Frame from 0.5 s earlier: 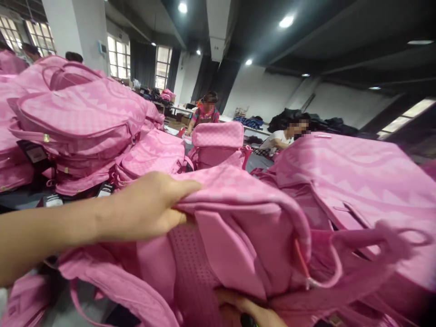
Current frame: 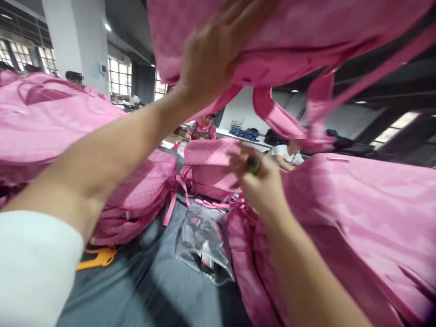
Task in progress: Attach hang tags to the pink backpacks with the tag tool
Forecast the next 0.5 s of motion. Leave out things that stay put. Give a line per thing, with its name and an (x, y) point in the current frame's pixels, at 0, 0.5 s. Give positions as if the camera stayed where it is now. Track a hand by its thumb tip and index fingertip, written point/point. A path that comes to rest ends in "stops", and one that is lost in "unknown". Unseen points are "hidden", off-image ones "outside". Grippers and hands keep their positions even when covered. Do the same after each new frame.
green tag tool: (253, 164) (220, 269)
pink backpack: (286, 36) (233, 137)
left hand: (244, 74)/(247, 50) (224, 146)/(226, 146)
right hand: (230, 166)/(227, 153) (208, 259)/(200, 255)

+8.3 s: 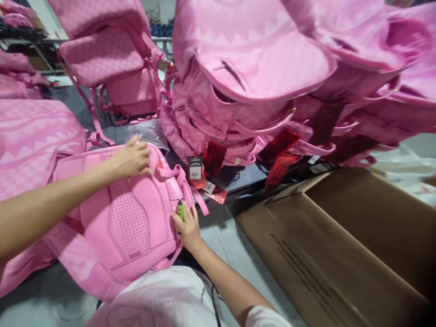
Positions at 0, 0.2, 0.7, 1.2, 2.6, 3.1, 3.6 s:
green tag tool: (180, 213) (185, 216) (188, 198) (185, 197) (186, 197) (177, 202) (166, 208)
pink backpack: (119, 218) (131, 217) (130, 209) (126, 202) (158, 205) (176, 173) (170, 209)
left hand: (154, 167)/(144, 162) (152, 166)/(145, 157) (162, 196)/(159, 187) (163, 198)/(158, 195) (162, 194)/(162, 191) (157, 185)/(169, 188) (124, 185)/(134, 171)
right hand: (181, 223)/(171, 214) (185, 224)/(176, 213) (175, 193)/(180, 193) (170, 193)/(173, 195) (170, 193)/(174, 194) unknown

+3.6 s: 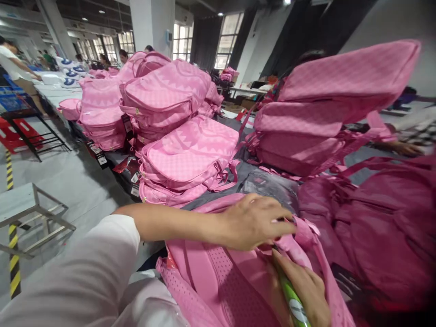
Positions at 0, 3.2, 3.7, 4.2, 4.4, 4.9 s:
green tag tool: (291, 295) hidden (402, 303) (332, 307) (293, 286) (285, 272)
pink backpack: (238, 272) (290, 316) (290, 316) (231, 286) (225, 285) (228, 291)

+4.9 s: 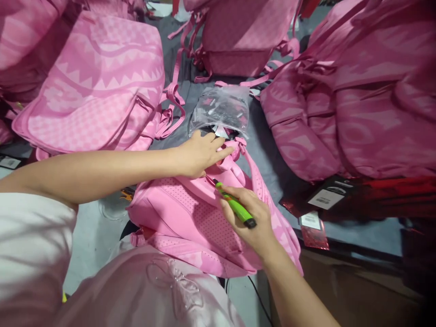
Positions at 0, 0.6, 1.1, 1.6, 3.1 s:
green tag tool: (234, 205) (230, 194) (220, 205) (215, 201) (214, 192)
left hand: (207, 170)/(233, 149) (208, 161)/(232, 147) (202, 158)/(231, 146) (189, 172)/(226, 141) (180, 160)/(217, 128)
right hand: (221, 202)/(219, 190) (224, 191)/(219, 184) (210, 204)/(202, 195) (209, 198)/(203, 188) (207, 187)/(205, 178)

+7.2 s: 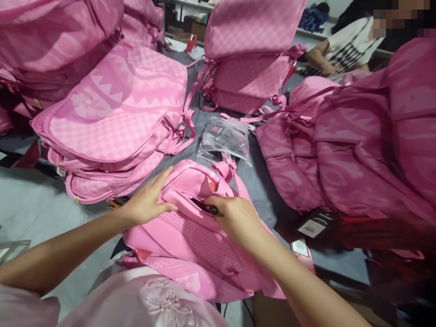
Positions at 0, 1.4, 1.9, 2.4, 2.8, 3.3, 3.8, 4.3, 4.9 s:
green tag tool: (213, 210) (370, 316) (245, 128) (237, 157) (211, 187) (206, 200) (187, 220) (218, 223) (255, 228)
pink backpack: (198, 236) (319, 227) outside (236, 22) stops
pink backpack: (116, 104) (116, 104) (116, 104) (116, 104) (123, 119) (180, 130) (198, 241) (206, 212) (192, 207)
left hand: (175, 201)/(174, 166) (295, 171)/(331, 118) outside unknown
right hand: (215, 207)/(206, 206) (270, 279)/(258, 269) (230, 119)/(219, 119) (228, 153)/(223, 154) (204, 186)/(198, 183) (192, 194)/(208, 165) (189, 219)/(182, 205) (254, 224)/(264, 228) (236, 222)/(242, 218)

